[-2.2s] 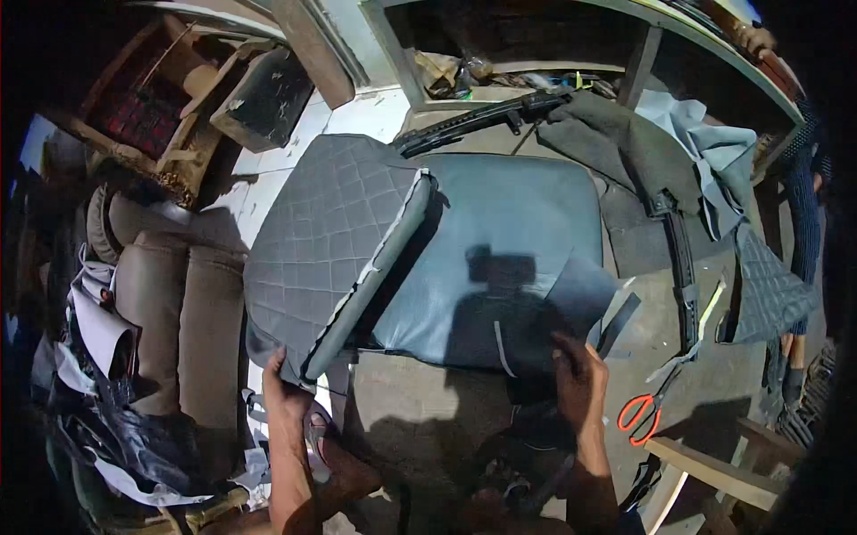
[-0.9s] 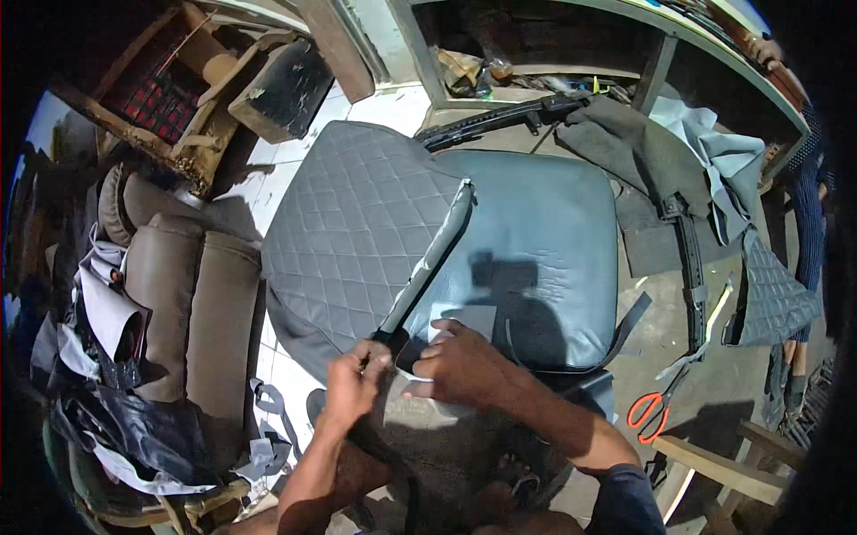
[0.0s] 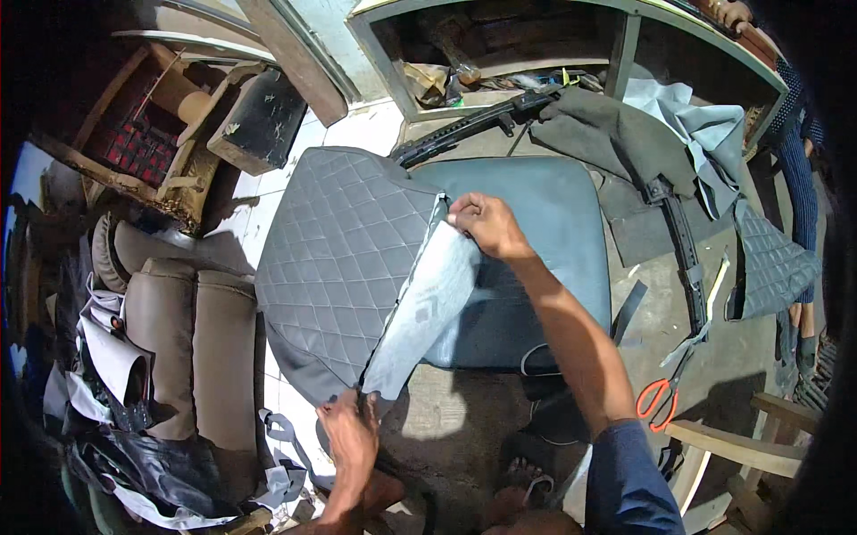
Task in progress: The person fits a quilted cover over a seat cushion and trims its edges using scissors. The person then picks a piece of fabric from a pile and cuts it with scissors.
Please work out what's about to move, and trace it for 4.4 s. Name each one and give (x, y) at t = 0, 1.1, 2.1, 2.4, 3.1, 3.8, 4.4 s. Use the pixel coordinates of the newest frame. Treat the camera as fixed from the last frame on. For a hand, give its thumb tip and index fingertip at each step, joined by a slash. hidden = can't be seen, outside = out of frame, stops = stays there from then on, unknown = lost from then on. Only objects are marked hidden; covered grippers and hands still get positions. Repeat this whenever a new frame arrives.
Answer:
gray fabric strip with pale backing: (426, 301) (414, 297) (412, 293) (415, 291) (455, 339) (574, 435) (567, 392)
left hand: (370, 399)/(357, 404) (362, 403)/(356, 401) (361, 402)/(356, 405) (360, 398)/(354, 404) (402, 405)/(400, 405) (569, 424)/(572, 401) (563, 378)/(561, 355)
right hand: (451, 216)/(453, 213) (442, 209)/(450, 204) (442, 207)/(447, 202) (440, 206)/(447, 201) (498, 280)/(499, 269) (589, 422)/(591, 406) (581, 385)/(578, 385)

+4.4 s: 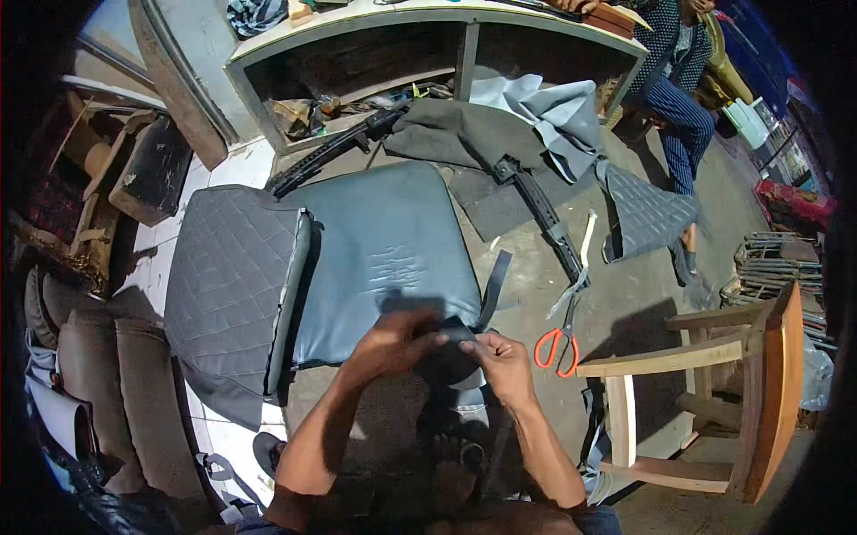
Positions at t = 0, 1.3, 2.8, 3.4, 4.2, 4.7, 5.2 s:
gray fabric strip with pale backing: (451, 354) (424, 351) (431, 355) (429, 361) (408, 335) stops
left hand: (440, 341)/(435, 324) (428, 372)/(420, 368) (414, 364)/(419, 366) (406, 357)/(411, 356) (376, 349)/(386, 346) (368, 350)/(377, 355) (397, 357)/(406, 362)
right hand: (463, 345)/(461, 347) (556, 337)/(574, 327) (454, 389)/(455, 396) (453, 342)/(459, 346) (449, 356)/(446, 358) stops

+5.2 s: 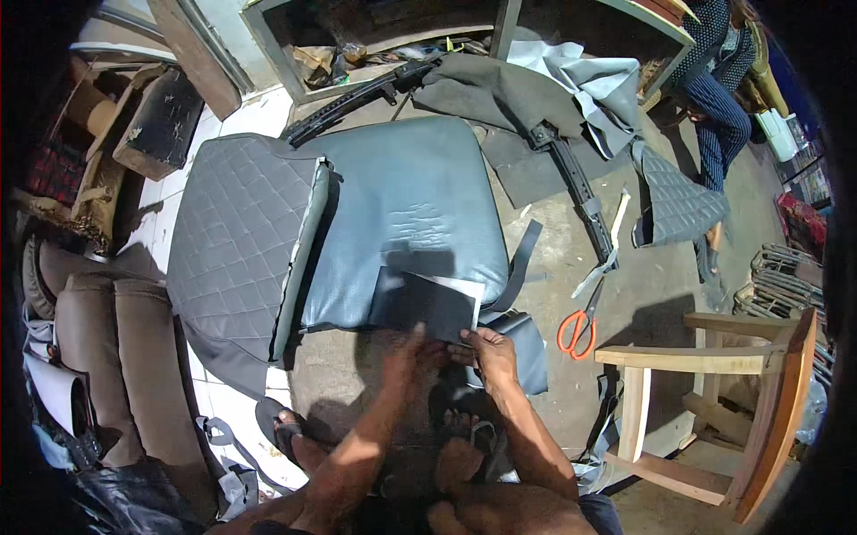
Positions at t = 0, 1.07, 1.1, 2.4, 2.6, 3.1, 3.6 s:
gray fabric strip with pale backing: (427, 304) (427, 305) (427, 305) (448, 314) (449, 319) (457, 328) (456, 309)
orange-handled scissors: (585, 320) (535, 370) (519, 379) (489, 388) (492, 383) (499, 378) (515, 377)
left hand: (415, 324)/(423, 329) (458, 328)/(464, 329) (459, 326)/(465, 328) (474, 337)/(477, 346) (477, 341)/(478, 349) (482, 352)/(480, 363) (462, 342)/(454, 334)
right hand: (466, 329)/(467, 335) (532, 372)/(547, 370) (513, 389)/(526, 385) (471, 399)/(475, 405) (478, 392)/(478, 397) (483, 384)/(483, 394) (498, 378)/(500, 388)

